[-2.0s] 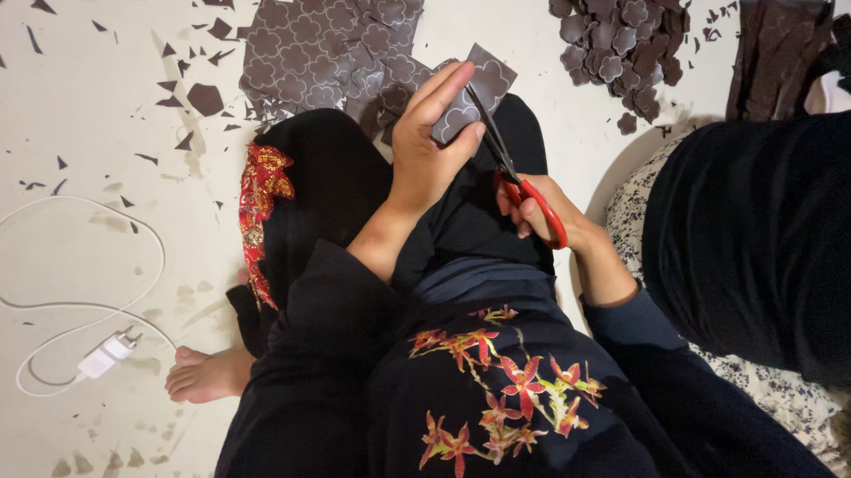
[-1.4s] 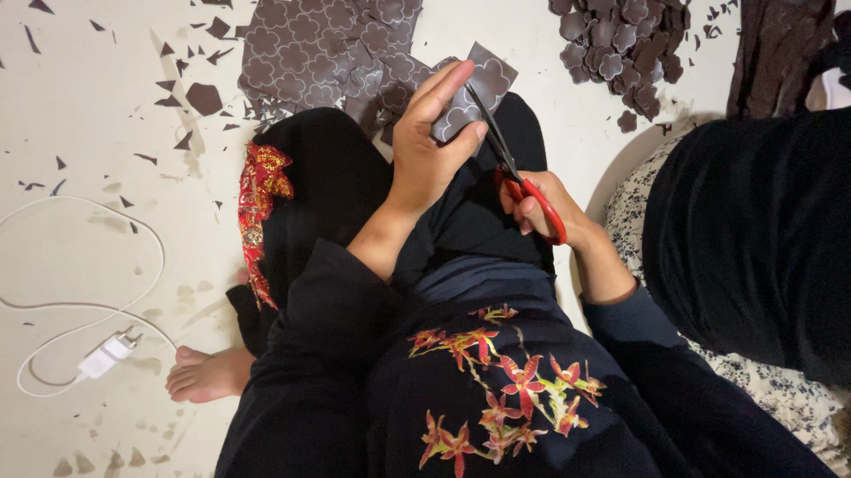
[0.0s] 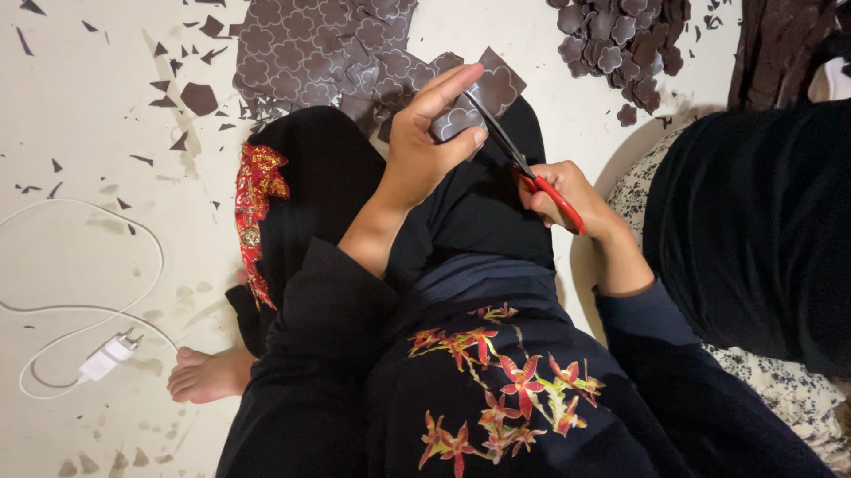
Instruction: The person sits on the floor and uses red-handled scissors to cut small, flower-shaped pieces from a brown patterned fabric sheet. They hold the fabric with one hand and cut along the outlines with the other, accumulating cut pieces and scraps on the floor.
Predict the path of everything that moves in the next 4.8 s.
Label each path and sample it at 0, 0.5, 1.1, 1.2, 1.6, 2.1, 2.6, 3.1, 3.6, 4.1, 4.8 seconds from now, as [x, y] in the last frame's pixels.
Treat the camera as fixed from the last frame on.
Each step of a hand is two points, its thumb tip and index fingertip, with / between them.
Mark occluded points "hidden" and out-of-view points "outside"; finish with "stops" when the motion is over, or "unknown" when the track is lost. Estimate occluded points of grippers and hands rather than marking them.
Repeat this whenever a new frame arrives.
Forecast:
red-handled scissors: [524, 167] [532, 171] [525, 175] [524, 177] [519, 182] [517, 188] [512, 192] [512, 192] [512, 191] stops
brown flower-patterned fabric piece: [475, 100] [477, 113] [474, 120] [474, 121] [472, 130] [472, 138] [472, 142] stops
left hand: [483, 136]/[483, 71] [475, 145]/[486, 85] [469, 152]/[487, 94] [467, 154]/[487, 95] [463, 159]/[489, 107] [464, 167]/[493, 116] [464, 171]/[494, 123] stops
right hand: [536, 202]/[535, 207] [547, 203]/[548, 210] [541, 208]/[539, 221] [539, 209]/[538, 223] [533, 209]/[536, 229] [533, 209]/[540, 240] [525, 209]/[531, 242] [521, 207]/[529, 244] [523, 203]/[530, 241] [522, 203]/[528, 243] [509, 205]/[521, 243]

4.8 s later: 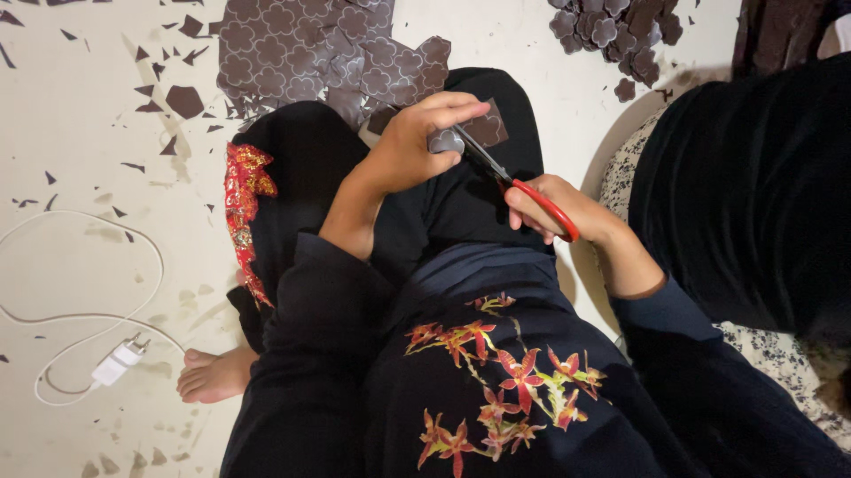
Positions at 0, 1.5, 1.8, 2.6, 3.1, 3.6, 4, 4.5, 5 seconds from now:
red-handled scissors: [503, 175] [502, 169] [504, 168] [587, 81] [566, 76] [513, 110] [489, 128] [489, 129] [492, 136]
brown flower-patterned fabric piece: [465, 133] [464, 129] [451, 138] [489, 148] [500, 111] [429, 79] [442, 90] [451, 97] [450, 102]
small brown fabric offcut: hidden hidden hidden [523, 111] [535, 107] [517, 120] [503, 131] stops
left hand: [454, 157]/[486, 107] [453, 157]/[485, 97] [457, 158]/[487, 94] [502, 162]/[511, 112] [510, 122]/[506, 104] [437, 85]/[423, 66] [455, 86]/[451, 73] [461, 91]/[461, 94] [463, 96]/[463, 99]
right hand: [507, 190]/[522, 228] [502, 187]/[509, 208] [502, 184]/[518, 213] [529, 123]/[551, 123] [529, 126]/[546, 121] [503, 143]/[491, 129] [486, 170]/[468, 149] [491, 176]/[469, 152] [513, 184]/[472, 153]

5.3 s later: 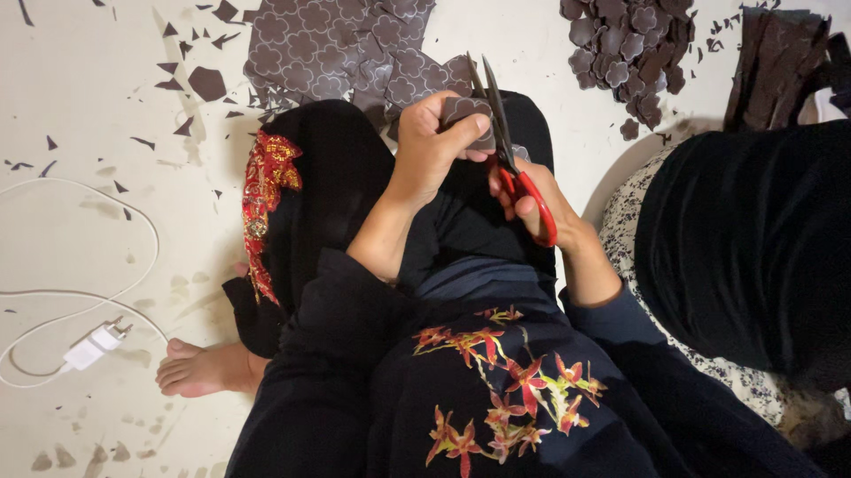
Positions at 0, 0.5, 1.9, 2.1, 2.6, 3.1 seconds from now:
red-handled scissors: [509, 161] [515, 160] [524, 167] [530, 157] [539, 123] [522, 136]
brown flower-patterned fabric piece: [467, 121] [463, 111] [466, 119] [466, 119] [483, 150] [460, 112]
left hand: [482, 117]/[480, 121] [479, 115]/[478, 116] [484, 128]/[478, 131] [482, 132]/[482, 131] [492, 163]/[485, 155] [471, 110]/[472, 106]
right hand: [532, 205]/[497, 188] [530, 199]/[520, 194] [544, 207]/[526, 204] [544, 190]/[521, 189] [509, 155]/[514, 153] [503, 164]/[498, 154]

